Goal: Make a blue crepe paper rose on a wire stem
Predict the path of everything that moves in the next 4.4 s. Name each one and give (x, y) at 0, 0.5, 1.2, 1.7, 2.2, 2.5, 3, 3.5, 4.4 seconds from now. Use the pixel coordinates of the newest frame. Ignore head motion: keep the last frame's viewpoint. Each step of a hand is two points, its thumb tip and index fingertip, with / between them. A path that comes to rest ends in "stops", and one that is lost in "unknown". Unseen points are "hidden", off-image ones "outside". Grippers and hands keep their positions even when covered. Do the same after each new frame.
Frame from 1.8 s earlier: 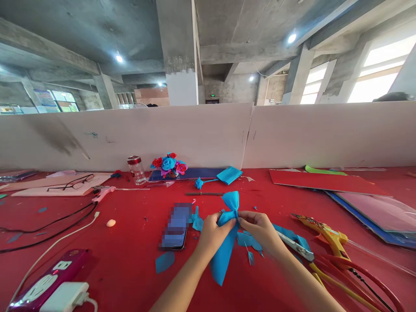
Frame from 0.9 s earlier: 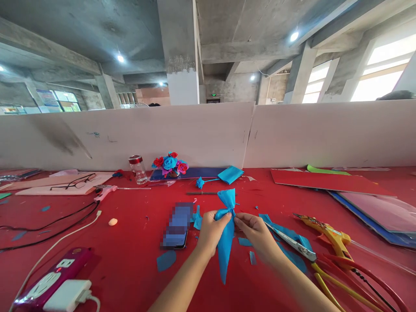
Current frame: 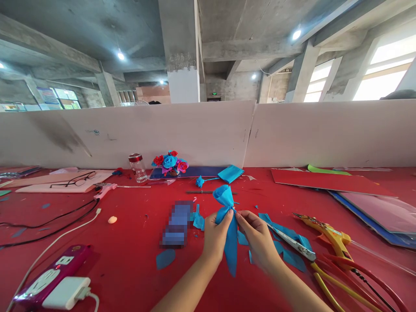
blue crepe paper rose with trailing strip and wire: (230, 224) (232, 226) (234, 227) (233, 231) (232, 233) (233, 232) (229, 231) (228, 232) (228, 234)
left hand: (233, 211)/(231, 225) (237, 212)/(228, 223) (238, 214)/(230, 225) (239, 212)/(230, 221) (234, 212)/(226, 221) (230, 215)/(223, 223) (232, 212)/(226, 224) stops
right hand: (238, 213)/(235, 218) (237, 217)/(235, 222) (241, 215)/(237, 219) (236, 218)/(235, 225) (236, 222)/(231, 224) (236, 219)/(232, 220) (237, 214)/(235, 223) (234, 218)/(231, 224) (234, 218)/(236, 229)

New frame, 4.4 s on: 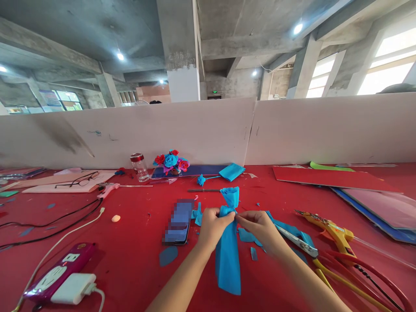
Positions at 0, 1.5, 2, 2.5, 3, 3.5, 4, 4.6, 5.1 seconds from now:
blue crepe paper rose with trailing strip and wire: (229, 231) (229, 232) (230, 231) (232, 231) (232, 232) (232, 230) (229, 232) (247, 232) (247, 230)
left hand: (235, 212)/(228, 224) (234, 213)/(229, 224) (235, 213)/(226, 224) (237, 215)/(229, 226) (236, 214)/(227, 226) (236, 214)/(226, 225) (236, 215)/(225, 224) (231, 211)/(236, 216) (235, 210)/(236, 215)

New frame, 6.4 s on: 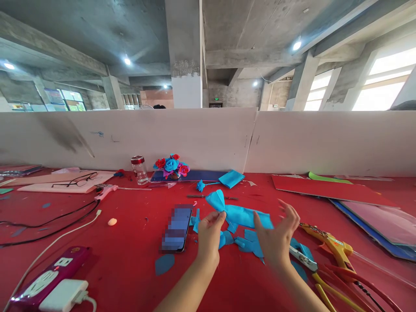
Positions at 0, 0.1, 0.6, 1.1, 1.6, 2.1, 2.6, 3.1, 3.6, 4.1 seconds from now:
blue crepe paper rose with trailing strip and wire: (237, 214) (233, 216) (229, 214) (230, 215) (238, 221) (234, 232) (233, 231) (229, 233) stops
left hand: (226, 210)/(227, 217) (227, 211)/(227, 217) (233, 216)/(233, 222) (235, 217)/(223, 213) (240, 216)/(242, 218) (237, 219)/(240, 219) (239, 218)/(237, 222) (235, 216)/(233, 226) (233, 215)/(226, 227) (231, 213)/(229, 222)
right hand: (255, 212)/(270, 204) (245, 219)/(247, 209) (238, 228)/(233, 224) (242, 226)/(237, 224) (247, 216)/(244, 218) (242, 219)/(241, 226) (241, 219)/(240, 225) (237, 220)/(236, 226) stops

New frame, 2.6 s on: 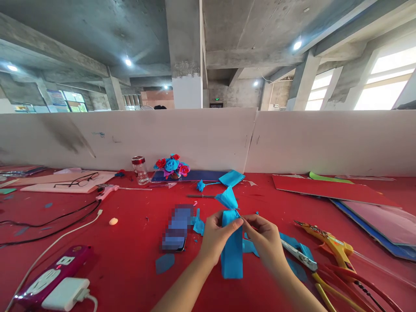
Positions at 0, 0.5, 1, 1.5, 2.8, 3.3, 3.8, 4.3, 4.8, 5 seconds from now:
blue crepe paper rose with trailing strip and wire: (233, 231) (229, 232) (230, 234) (229, 233) (232, 238) (231, 237) (229, 238) (228, 244) stops
left hand: (239, 218)/(236, 222) (234, 216)/(233, 225) (233, 215)/(225, 227) (231, 213)/(229, 222) (237, 221)/(226, 232) (235, 220)/(228, 230) (235, 219)/(225, 231) (235, 222)/(226, 232) stops
right hand: (240, 218)/(240, 224) (237, 220)/(235, 226) (237, 219)/(236, 224) (237, 219)/(235, 223) (237, 224)/(237, 229) (236, 226)/(234, 227) (234, 223)/(230, 229) (233, 226)/(232, 232) (232, 228)/(232, 234) (232, 229)/(232, 236)

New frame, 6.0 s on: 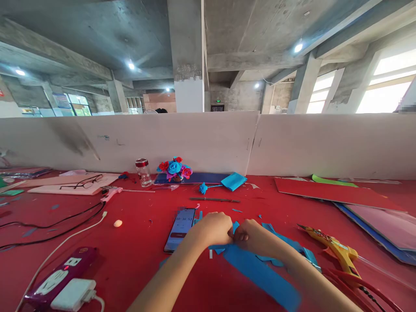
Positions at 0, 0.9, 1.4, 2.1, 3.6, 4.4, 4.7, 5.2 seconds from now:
blue crepe paper rose with trailing strip and wire: (244, 260) (243, 272) (242, 272) (237, 265) (243, 249) (244, 234) stops
left hand: (229, 239)/(228, 245) (230, 255)/(232, 256) (230, 256)/(234, 259) (225, 256)/(228, 254) (229, 253)/(229, 256) (229, 248)/(221, 250) (232, 249)/(226, 253) (232, 247)/(223, 251)

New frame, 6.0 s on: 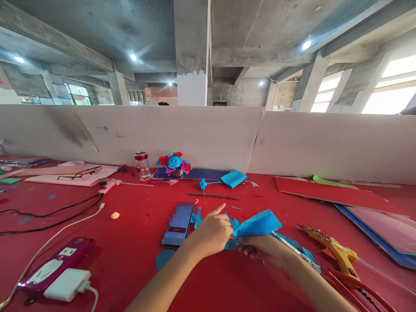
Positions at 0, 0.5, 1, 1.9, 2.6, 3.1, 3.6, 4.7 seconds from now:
blue crepe paper rose with trailing strip and wire: (248, 228) (248, 239) (246, 245) (240, 260) (241, 260) (242, 251) (239, 226) (239, 219)
left hand: (235, 237)/(228, 240) (228, 236)/(221, 241) (224, 238)/(218, 242) (224, 242)/(229, 241) (218, 235)/(218, 246) (220, 236)/(213, 243) (224, 231)/(220, 236) (232, 231)/(231, 242)
right hand: (237, 238)/(238, 244) (237, 242)/(236, 246) (236, 244)/(240, 254) (235, 241)/(235, 252) (238, 243)/(232, 251) (235, 244)/(229, 244) (237, 227)/(242, 244) (239, 227)/(240, 234)

